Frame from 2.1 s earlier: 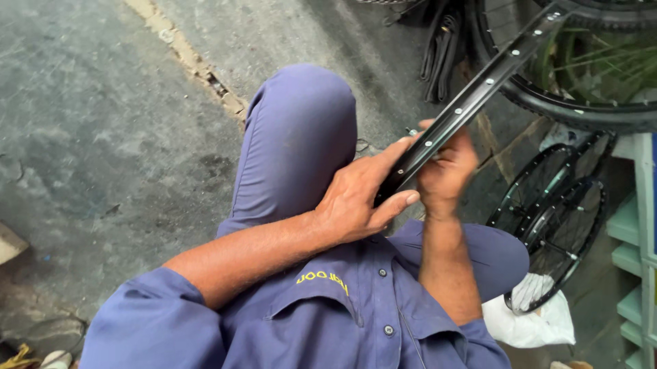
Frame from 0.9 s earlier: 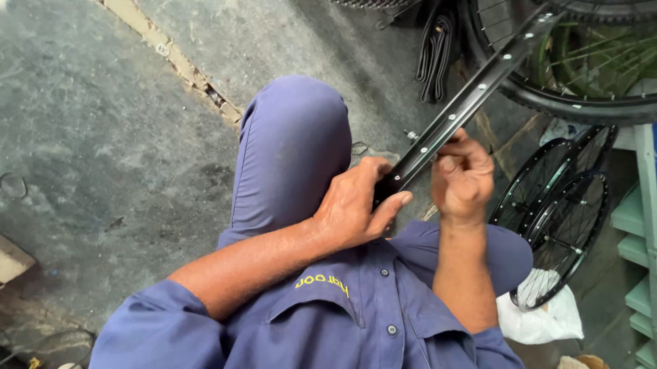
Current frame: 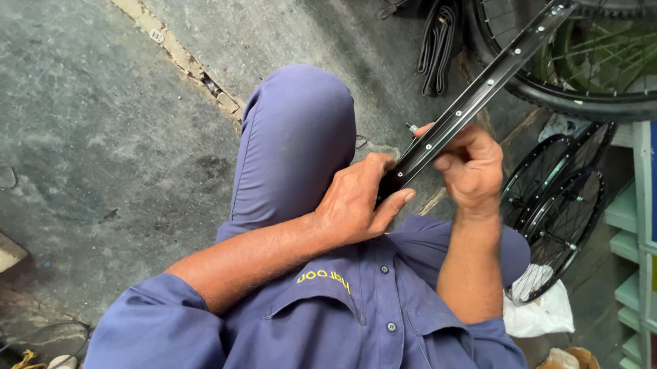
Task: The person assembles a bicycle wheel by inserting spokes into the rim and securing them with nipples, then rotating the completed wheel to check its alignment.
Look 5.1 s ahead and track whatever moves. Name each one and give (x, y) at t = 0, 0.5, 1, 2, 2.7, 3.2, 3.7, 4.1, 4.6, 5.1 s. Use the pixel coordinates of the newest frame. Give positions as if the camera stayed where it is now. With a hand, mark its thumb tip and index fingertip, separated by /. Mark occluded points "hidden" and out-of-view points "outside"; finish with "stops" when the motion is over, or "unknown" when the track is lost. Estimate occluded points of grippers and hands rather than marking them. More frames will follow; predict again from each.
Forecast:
black spoked bicycle wheel: (469, 103) (465, 101) (464, 102) (472, 131) (483, 118) stops
small metal spoke wrench: (440, 152) (440, 149) (440, 146) (457, 159) (447, 164) (445, 169) (451, 171) (452, 169) (443, 169) (452, 168)
left hand: (410, 196)/(394, 163) (407, 195)/(391, 161) (412, 190)/(390, 157) (377, 194)/(413, 160) (376, 212)/(406, 171) stops
right hand: (431, 152)/(445, 137) (423, 157)/(428, 126) (433, 153)/(432, 134) (468, 150)/(457, 139) (420, 157)/(446, 153) (423, 167)/(421, 152) (427, 162)/(445, 155) (425, 151)/(444, 147) (422, 172)/(419, 149) (426, 156)/(446, 156)

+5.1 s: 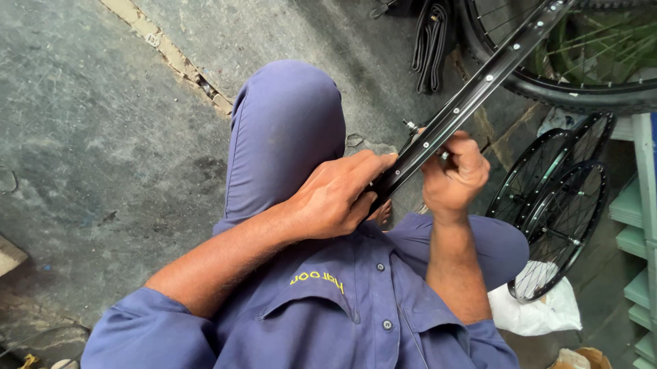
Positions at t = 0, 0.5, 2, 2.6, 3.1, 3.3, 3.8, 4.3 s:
black spoked bicycle wheel: (467, 100) (467, 105) (449, 110) (457, 96) (454, 88) (457, 90) (459, 91) (462, 95)
small metal spoke wrench: (442, 154) (443, 158) (427, 136) (427, 141) (430, 136) (430, 143) (431, 145) (437, 145)
left hand: (369, 197)/(393, 158) (367, 197)/(393, 159) (421, 146)/(409, 111) (389, 192)/(384, 155) (388, 194)/(382, 158) (389, 195)/(383, 156) (389, 196)/(382, 159) (390, 200)/(383, 165)
right hand: (416, 144)/(436, 143) (417, 139)/(432, 135) (427, 144)/(436, 130) (434, 145)/(439, 132) (415, 139)/(430, 118) (418, 149)/(429, 119) (413, 154)/(420, 120) (415, 142)/(438, 126)

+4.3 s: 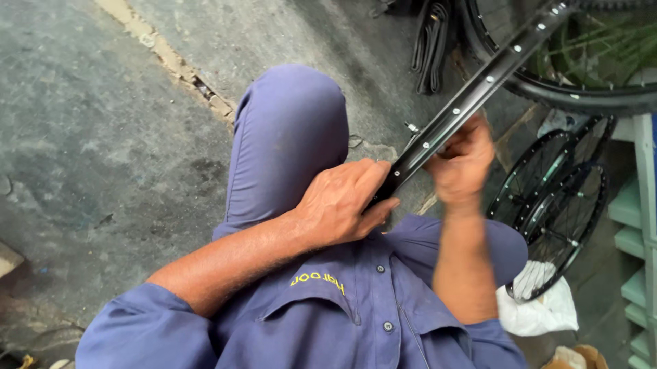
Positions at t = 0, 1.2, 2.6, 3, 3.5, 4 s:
left hand: (392, 205)/(386, 170) (391, 205)/(382, 175) (390, 205)/(389, 162) (390, 207)/(395, 152) stops
right hand: (419, 146)/(441, 130) (422, 158)/(414, 130) (419, 155)/(428, 127) (418, 158)/(433, 129) (414, 147)/(437, 134) (424, 156)/(421, 141)

